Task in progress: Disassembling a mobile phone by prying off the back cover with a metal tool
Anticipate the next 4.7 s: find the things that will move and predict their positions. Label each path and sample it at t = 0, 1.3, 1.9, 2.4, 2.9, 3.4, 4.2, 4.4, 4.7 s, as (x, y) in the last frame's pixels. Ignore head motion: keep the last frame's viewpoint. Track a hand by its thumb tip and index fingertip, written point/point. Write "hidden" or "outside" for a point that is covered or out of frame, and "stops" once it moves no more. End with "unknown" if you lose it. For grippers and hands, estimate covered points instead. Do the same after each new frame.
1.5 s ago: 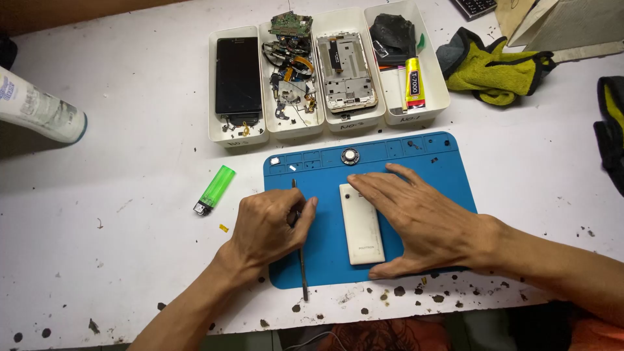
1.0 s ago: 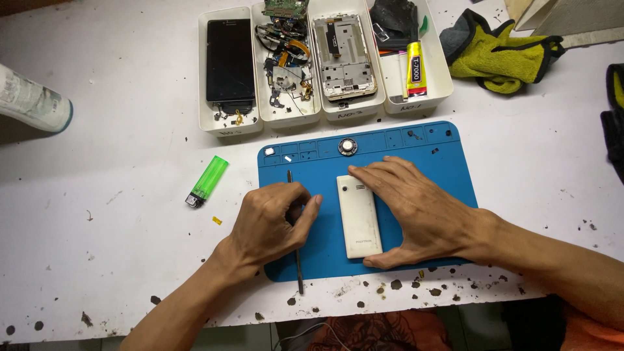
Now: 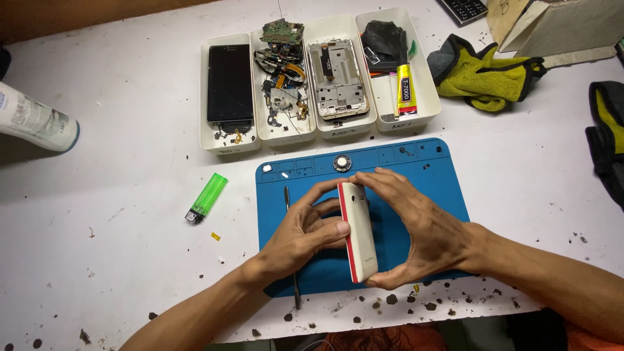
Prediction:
white and red mobile phone: (358, 232) (357, 232) (357, 232) (357, 232) (356, 231) (356, 231) (341, 215) (342, 221) (310, 204)
left hand: (346, 228)/(352, 184) (350, 228)/(352, 183) (353, 237)/(353, 184) (354, 235)/(354, 184) (354, 234)/(353, 181) (355, 234)/(355, 179) (331, 215)/(331, 166) (339, 222)/(335, 168) (305, 208)/(302, 148)
right hand: (371, 282)/(361, 178) (365, 280)/(355, 180) (367, 281)/(356, 179) (366, 282)/(358, 180) (365, 278)/(361, 181) (361, 275)/(363, 182) (413, 190)/(405, 168) (399, 201)/(397, 190) (375, 244)/(367, 236)

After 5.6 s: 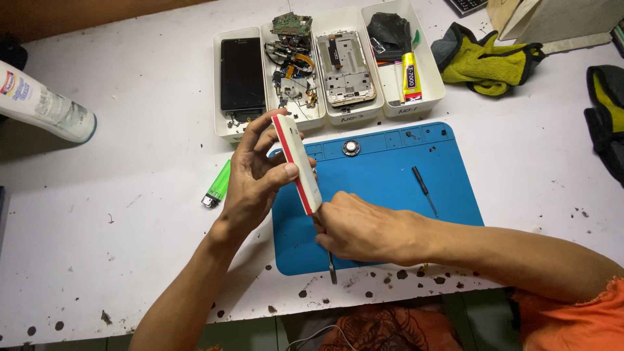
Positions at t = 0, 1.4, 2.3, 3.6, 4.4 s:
white and red mobile phone: (296, 164) (312, 165) (348, 197) (353, 193) (341, 189)
long metal pry tool: (320, 224) (367, 227) (426, 108) (436, 153) (379, 176)
left hand: (295, 170)/(282, 112) (324, 194)/(301, 126) (347, 196)/(341, 156) (352, 192)/(346, 149) (339, 191)/(332, 142)
right hand: (318, 235)/(338, 240) (363, 223)/(350, 197) (401, 145)/(408, 123) (395, 186)/(404, 172) (377, 199)/(369, 193)

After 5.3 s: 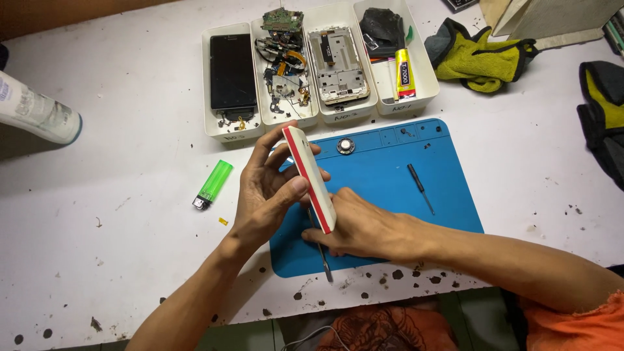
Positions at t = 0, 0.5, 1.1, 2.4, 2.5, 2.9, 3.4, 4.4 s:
white and red mobile phone: (309, 178) (344, 186) (382, 186) (375, 198) (373, 198) (364, 189) (351, 178) (354, 176)
long metal pry tool: (314, 226) (314, 226) (314, 226) (299, 224) stops
left hand: (305, 180)/(294, 123) (343, 188)/(333, 142) (314, 206)/(287, 216) (321, 193)/(303, 191) (357, 202)/(338, 159) (368, 199)/(360, 137) (354, 180)/(346, 141) (362, 198)/(340, 135)
right hand: (305, 241)/(325, 237) (370, 267)/(350, 125) (393, 250)/(380, 131) (384, 263)/(369, 147) (383, 261)/(368, 147) (370, 249)/(364, 138) (374, 220)/(365, 168) (379, 208)/(363, 187)

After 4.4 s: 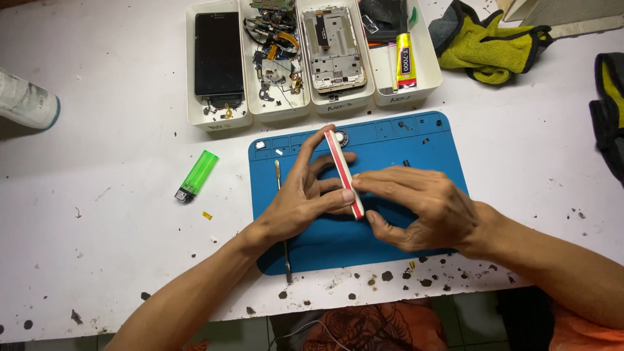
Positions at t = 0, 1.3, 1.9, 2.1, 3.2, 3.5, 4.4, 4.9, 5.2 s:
white and red mobile phone: (344, 174) (347, 182) stops
left hand: (352, 199)/(332, 128) (353, 202)/(343, 133) (356, 206)/(347, 135) (355, 206)/(347, 135) (356, 209)/(349, 135) (356, 211)/(350, 136) (354, 210)/(348, 134) stops
right hand: (370, 209)/(353, 186) (372, 234)/(378, 248) (371, 226)/(372, 254) (370, 225)/(372, 254) (370, 229)/(370, 254) (364, 247)/(364, 257) (367, 226)/(373, 189) (369, 244)/(372, 251) (370, 246)/(370, 251)

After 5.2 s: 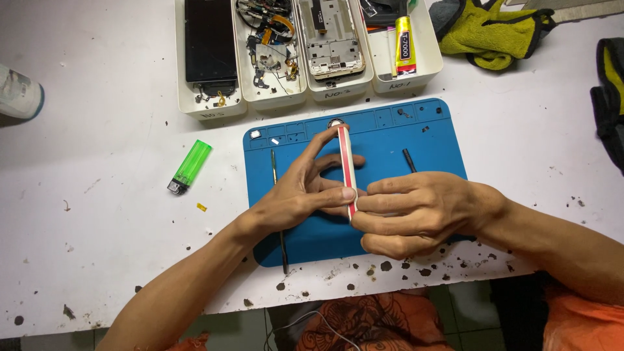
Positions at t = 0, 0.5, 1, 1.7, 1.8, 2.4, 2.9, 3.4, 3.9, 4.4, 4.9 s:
white and red mobile phone: (348, 174) (350, 175) (341, 171) (342, 173) (343, 183) (339, 189) (338, 177) (338, 178) (338, 178) (344, 181) (330, 174)
left hand: (351, 195)/(347, 124) (354, 203)/(353, 129) (348, 198)/(333, 118) (345, 193)/(325, 151) (339, 194)/(327, 174) (331, 200)/(342, 178) (334, 197)/(325, 148) (330, 198)/(323, 138) (329, 197)/(325, 139) (340, 209)/(322, 141) (319, 194)/(323, 151)
right hand: (368, 237)/(368, 241) (360, 250)/(360, 248) (365, 227)/(365, 180) (378, 194)/(370, 187) (383, 190)/(374, 185) (374, 195)/(364, 190) (371, 200)/(361, 158) (370, 193)/(363, 155) (370, 195)/(363, 159) (374, 196)/(354, 168) (385, 220)/(356, 146)

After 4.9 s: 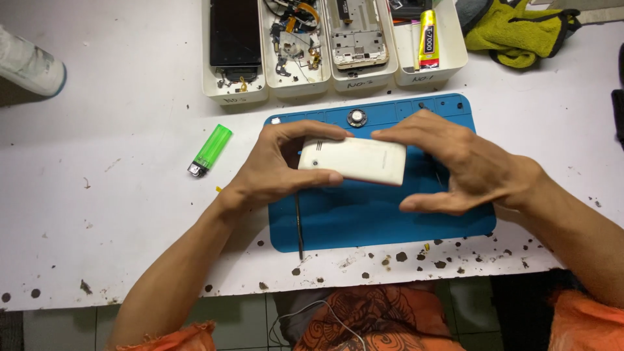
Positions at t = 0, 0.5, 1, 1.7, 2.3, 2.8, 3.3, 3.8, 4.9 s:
white and red mobile phone: (352, 161) (329, 117) (308, 114) (357, 156) (367, 158) (366, 160) (366, 158) (362, 154) (360, 157)
long metal pry tool: (297, 200) (297, 200) (337, 212) (545, 109) (545, 138) (540, 146) (513, 198) (501, 182) (495, 124)
left hand: (340, 180)/(345, 138) (285, 124)/(308, 120) (284, 145)/(314, 100) (367, 179)/(389, 127) (387, 168)/(393, 138) (391, 170)/(395, 138) (389, 167)/(391, 135) (380, 162)/(384, 131) (383, 164)/(380, 135)
right hand: (403, 210)/(379, 135) (301, 195)/(291, 196) (344, 203)/(341, 201) (453, 143)/(473, 115) (454, 154)/(469, 133) (445, 154)/(447, 148) (431, 177)/(442, 175) (422, 163)/(436, 162) (444, 132)/(429, 129)

